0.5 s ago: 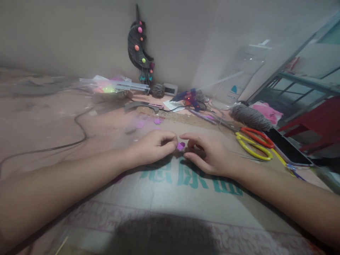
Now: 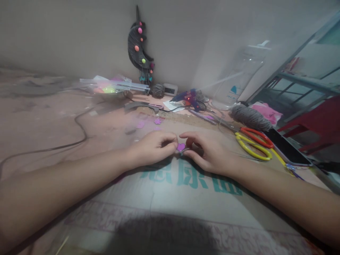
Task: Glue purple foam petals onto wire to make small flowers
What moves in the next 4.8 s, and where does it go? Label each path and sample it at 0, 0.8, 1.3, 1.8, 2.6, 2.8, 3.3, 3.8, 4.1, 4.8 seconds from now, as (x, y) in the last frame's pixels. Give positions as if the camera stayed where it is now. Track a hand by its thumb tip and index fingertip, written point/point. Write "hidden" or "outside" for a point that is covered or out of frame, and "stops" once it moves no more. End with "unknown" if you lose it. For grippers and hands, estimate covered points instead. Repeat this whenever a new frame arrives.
purple foam petal on thin gray strand: (181, 147) (181, 150) (182, 149) (182, 150) (181, 147) (181, 147) (180, 139) stops
left hand: (175, 145)/(171, 153) (176, 148)/(170, 154) (176, 148)/(171, 155) (178, 149)/(170, 155) (182, 153)/(178, 154) (181, 151)/(177, 154) (182, 143)/(177, 149) (180, 147)/(178, 150) (180, 147)/(179, 150) (178, 139)/(174, 149)
right hand: (186, 152)/(181, 139) (186, 155)/(179, 142) (184, 153)/(179, 140) (184, 151)/(184, 152) (184, 148)/(185, 151) (183, 147)/(185, 150) (191, 142)/(194, 137) (187, 146)/(182, 144) stops

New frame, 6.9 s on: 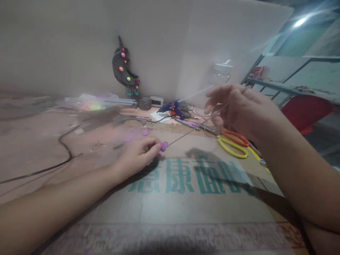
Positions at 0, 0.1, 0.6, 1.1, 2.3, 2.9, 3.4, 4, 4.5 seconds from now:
left hand: (163, 145)/(159, 154) (163, 146)/(160, 155) (162, 143)/(157, 153) (162, 144)/(157, 155) (163, 149)/(159, 159) (160, 141)/(159, 151) (164, 148)/(159, 158) (165, 150)/(159, 161) (162, 145)/(162, 157)
right hand: (217, 94)/(202, 101) (199, 110)/(190, 113) (183, 134)/(196, 146) (168, 151)/(166, 154) (167, 146)/(172, 155) (167, 152)/(170, 154) (165, 151)/(172, 154) (164, 154)/(171, 155) (168, 146)/(170, 153)

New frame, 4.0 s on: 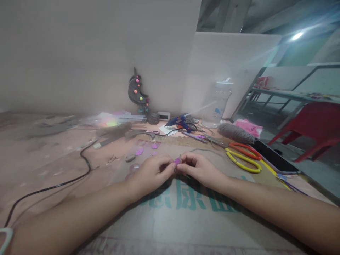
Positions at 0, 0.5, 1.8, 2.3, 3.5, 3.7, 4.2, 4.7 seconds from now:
left hand: (175, 164)/(169, 175) (172, 160)/(172, 171) (173, 162)/(171, 174) (173, 165)/(170, 176) (174, 166)/(171, 178) (173, 163)/(173, 165) (174, 165)/(175, 163) (168, 157)/(166, 166)
right hand: (174, 168)/(180, 169) (178, 160)/(179, 167) (178, 158)/(178, 168) (175, 163)/(180, 170) stops

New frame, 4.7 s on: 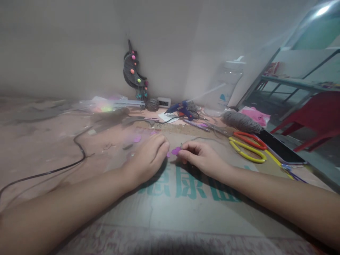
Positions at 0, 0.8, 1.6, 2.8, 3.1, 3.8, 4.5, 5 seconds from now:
purple foam petal on thin gray strand: (176, 151) (174, 166) (178, 154) stops
left hand: (168, 145)/(166, 154) (176, 161)/(187, 150) (173, 150)/(171, 157) (173, 150)/(172, 154) (175, 154)/(174, 157) (176, 157)/(174, 160) (174, 153)/(172, 159) (175, 152)/(173, 153)
right hand: (176, 153)/(182, 160) (174, 166)/(180, 171) (179, 153)/(182, 157) (179, 155)/(182, 158) (180, 153)/(181, 159) (180, 153)/(181, 157) (181, 149)/(185, 155) (179, 152)/(180, 157)

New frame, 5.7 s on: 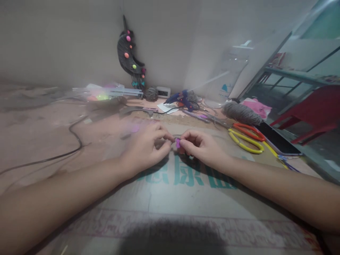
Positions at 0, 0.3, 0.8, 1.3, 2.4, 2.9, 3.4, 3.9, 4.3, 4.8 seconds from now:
purple foam petal on thin gray strand: (178, 143) (176, 145) (175, 145) (176, 146) (178, 143) (177, 144) (177, 144) (175, 148) stops
left hand: (169, 142)/(171, 144) (173, 146)/(172, 148) (170, 147)/(170, 150) (172, 146)/(172, 148) (174, 143)/(171, 146) (171, 138)/(173, 138) (171, 144)/(171, 150) (173, 144)/(172, 148) (171, 147)/(171, 148) (170, 148)/(168, 150)
right hand: (179, 143)/(181, 147) (178, 147)/(181, 150) (176, 150)/(180, 153) (177, 148)/(181, 151) (178, 144)/(181, 147) (177, 145)/(180, 149) (177, 143)/(181, 148) (176, 148)/(179, 151) (176, 150)/(178, 153) (175, 151)/(178, 155)

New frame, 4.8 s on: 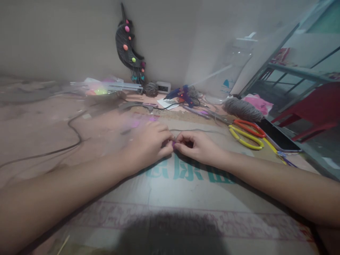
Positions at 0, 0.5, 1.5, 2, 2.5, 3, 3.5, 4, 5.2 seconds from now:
left hand: (170, 143)/(168, 146) (169, 140)/(169, 143) (170, 140)/(170, 143) (170, 143)/(169, 145) (166, 135)/(165, 140) (173, 139)/(174, 142) (172, 142)/(171, 143) stops

